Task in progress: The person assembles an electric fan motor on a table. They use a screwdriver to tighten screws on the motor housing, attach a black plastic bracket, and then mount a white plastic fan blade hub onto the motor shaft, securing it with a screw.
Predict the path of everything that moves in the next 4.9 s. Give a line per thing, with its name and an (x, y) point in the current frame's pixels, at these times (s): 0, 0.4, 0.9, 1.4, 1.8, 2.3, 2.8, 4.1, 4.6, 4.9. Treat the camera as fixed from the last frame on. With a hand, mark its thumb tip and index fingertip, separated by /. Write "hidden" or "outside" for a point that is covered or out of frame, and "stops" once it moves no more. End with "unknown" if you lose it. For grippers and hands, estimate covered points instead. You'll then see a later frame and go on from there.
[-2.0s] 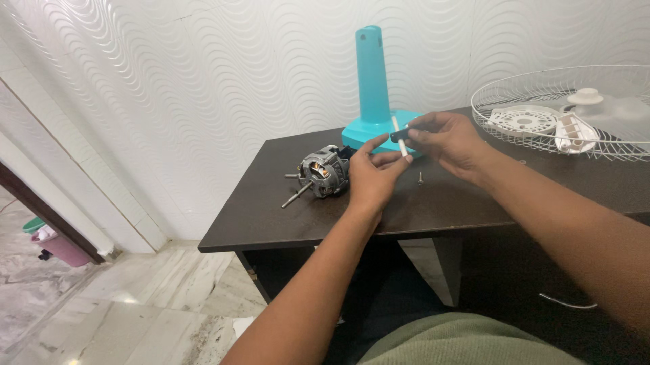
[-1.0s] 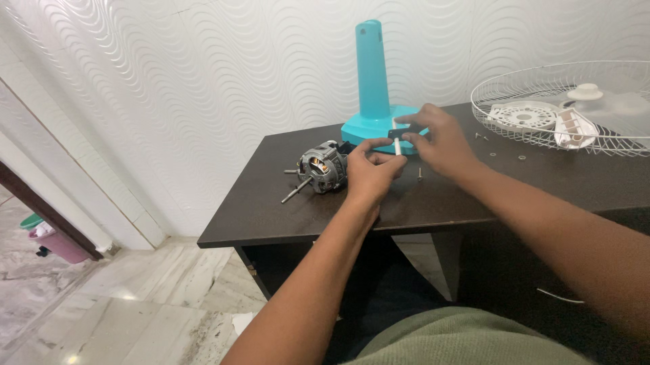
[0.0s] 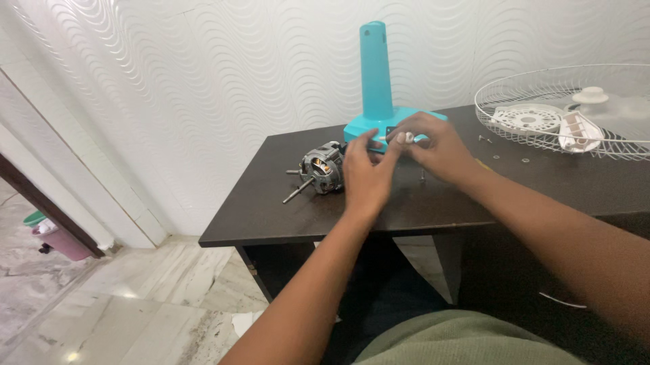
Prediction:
grey metal fan motor: (324, 168) (336, 155) (338, 149) (341, 148) (319, 142) (310, 142) (316, 146) (338, 156) (344, 159) (343, 162)
black plastic bracket with white pin: (396, 136) (399, 133) (402, 129) (403, 127) (402, 130) (399, 132) (380, 120) (360, 126) (371, 131) (374, 139)
left hand: (407, 137)/(374, 126) (353, 176)/(318, 149) (335, 166)/(337, 134) (345, 157)/(348, 135) (350, 153)/(301, 118) (322, 142)/(285, 119) (326, 144)/(290, 123) (352, 156)/(314, 121) (356, 162)/(319, 125) (359, 164)/(321, 127)
right hand: (396, 142)/(390, 135) (398, 136)/(396, 134) (403, 127)/(399, 125) (407, 123)/(400, 119) (405, 125)/(398, 120) (401, 127)/(396, 124) (383, 117)/(381, 113) (368, 143)/(359, 133) (367, 133)/(379, 119) (380, 131)/(375, 125)

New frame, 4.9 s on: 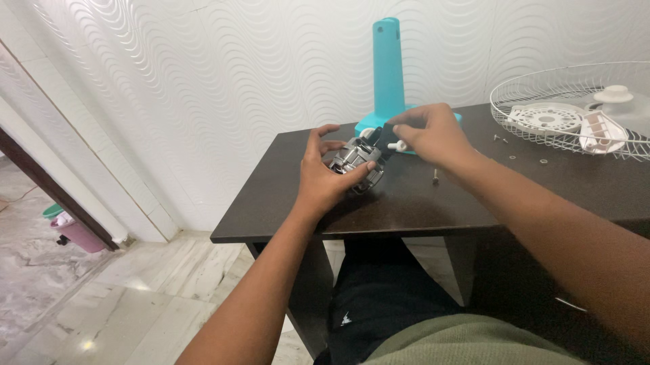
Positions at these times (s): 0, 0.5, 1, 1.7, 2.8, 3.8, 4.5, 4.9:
black plastic bracket with white pin: (388, 140) (384, 138) (384, 140) (389, 148) (392, 146) (396, 147) (396, 150) (394, 156)
left hand: (373, 165)/(335, 127) (363, 157)/(327, 125) (363, 159)/(329, 128) (367, 161)/(331, 128) (366, 163)/(332, 128) (374, 166)/(338, 126) (369, 170)/(362, 144) (370, 171)/(365, 145)
right hand: (395, 132)/(389, 126) (398, 142)/(396, 148) (395, 148)/(392, 154) (400, 155)/(396, 148) (388, 165)/(394, 129) (406, 142)/(402, 134) (406, 141)/(398, 133) (404, 149)/(388, 146)

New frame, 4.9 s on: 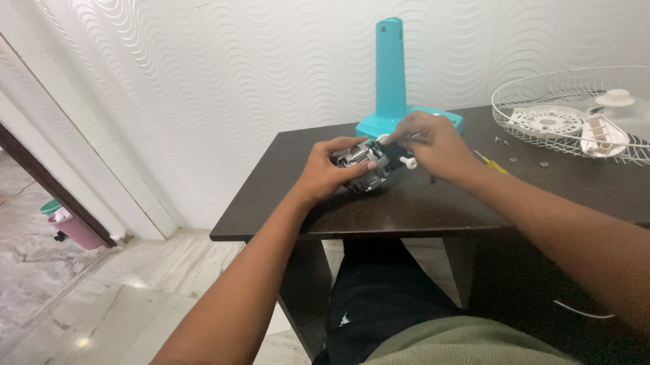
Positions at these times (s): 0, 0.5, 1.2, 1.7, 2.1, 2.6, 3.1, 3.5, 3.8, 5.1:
grey metal fan motor: (365, 165) (362, 164) (367, 166) (364, 167) (364, 167) (364, 166) (362, 168) (367, 150) (369, 149) (375, 147)
black plastic bracket with white pin: (397, 154) (394, 150) (393, 154) (390, 150) (389, 149) (388, 147) (385, 145) (365, 113) (351, 112) (366, 109)
left hand: (372, 168)/(368, 142) (370, 167)/(366, 140) (381, 157)/(363, 143) (373, 139)/(362, 136) (372, 136)/(360, 134) (375, 139)/(361, 136) (373, 142)/(366, 129) (353, 118)/(360, 108) (348, 122)/(357, 111) (358, 118)/(357, 104)
right hand: (407, 147)/(391, 143) (396, 141)/(394, 127) (396, 147)/(395, 139) (400, 143)/(393, 131) (411, 160)/(380, 136) (395, 159)/(387, 138) (394, 150)/(385, 137) (369, 103)/(375, 103) (364, 108)/(364, 100) (418, 104)/(419, 109)

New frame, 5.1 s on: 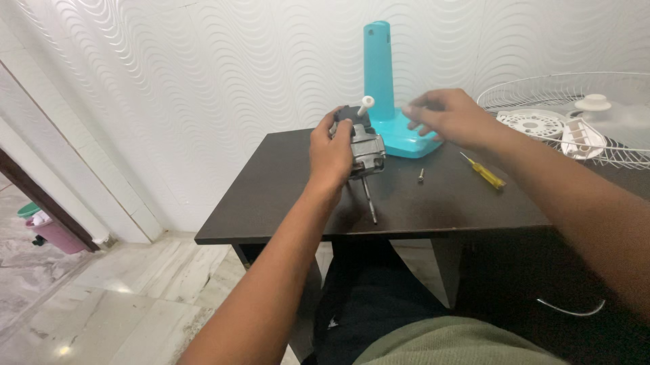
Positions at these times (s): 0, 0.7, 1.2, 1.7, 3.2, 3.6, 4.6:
grey metal fan motor: (365, 151) (365, 163) (360, 167) (354, 167) (342, 163) stops
black plastic bracket with white pin: (355, 115) (385, 159) (384, 157) (379, 152) (363, 146) stops
round white perforated motor cover: (532, 124) (532, 124) (532, 124) (532, 124) (542, 65) (432, 127) (406, 180)
left hand: (347, 123)/(346, 110) (376, 157)/(383, 134) (374, 153)/(380, 145) (370, 147)/(373, 146) (335, 197)/(318, 134) (340, 196)/(336, 133) (325, 183)/(316, 179)
right hand: (406, 110)/(407, 115) (466, 163)/(466, 154) (464, 170)/(462, 160) (524, 109)/(526, 102) (553, 76)/(571, 75) (453, 107)/(441, 105) (415, 166)/(410, 157)

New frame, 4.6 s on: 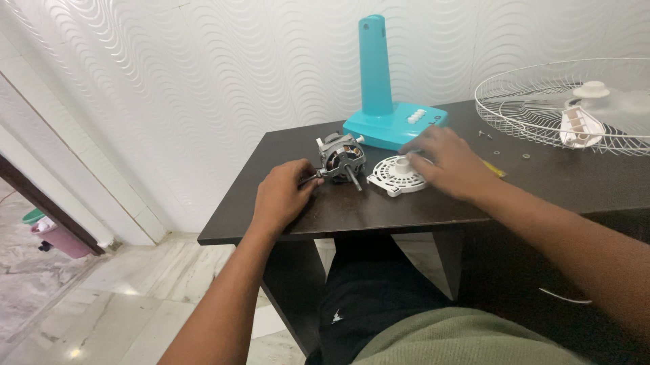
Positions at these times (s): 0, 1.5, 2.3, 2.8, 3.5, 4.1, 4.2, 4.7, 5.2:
grey metal fan motor: (341, 159) (332, 162) (336, 163) (325, 147) (320, 142) (314, 140) (316, 135) (326, 123) (365, 119)
black plastic bracket with white pin: (356, 140) hidden hidden (300, 151) (295, 150) (295, 151) (299, 150) (321, 150) (359, 150)
round white perforated motor cover: (400, 173) (411, 148) (407, 153) (406, 145) (368, 131) (337, 126) (334, 116) (332, 94) (370, 96)
left hand: (320, 179)/(311, 175) (325, 138)/(311, 120) (324, 179)/(332, 145) (332, 170)/(317, 136) (333, 167)/(312, 123) (335, 159)/(311, 121) (339, 150)/(309, 120) (344, 119)/(314, 122) (384, 160)/(340, 130)
right hand: (411, 160)/(406, 151) (418, 151)/(417, 127) (413, 155)/(411, 132) (418, 146)/(410, 132) (382, 136)/(378, 119) (347, 136)/(343, 104) (348, 123)/(347, 75) (357, 134)/(374, 96) (369, 135)/(375, 128)

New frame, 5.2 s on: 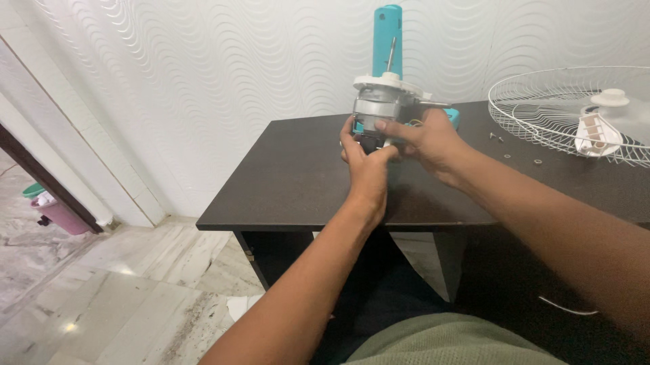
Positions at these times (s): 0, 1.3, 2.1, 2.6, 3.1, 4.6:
grey metal fan motor: (379, 109) (383, 151) (383, 162) (383, 161) (380, 159) (375, 154)
round white perforated motor cover: (386, 85) (377, 120) (383, 129) (385, 130) (378, 128) (366, 125)
left hand: (395, 153)/(352, 120) (397, 145)/(352, 92) (387, 159)/(371, 94) (394, 167)/(362, 97) (389, 162)/(357, 100) (373, 152)/(347, 102)
right hand: (382, 126)/(388, 120) (392, 165)/(382, 131) (393, 166)/(385, 132) (397, 165)/(390, 129) (390, 169)/(384, 134) (388, 165)/(383, 134)

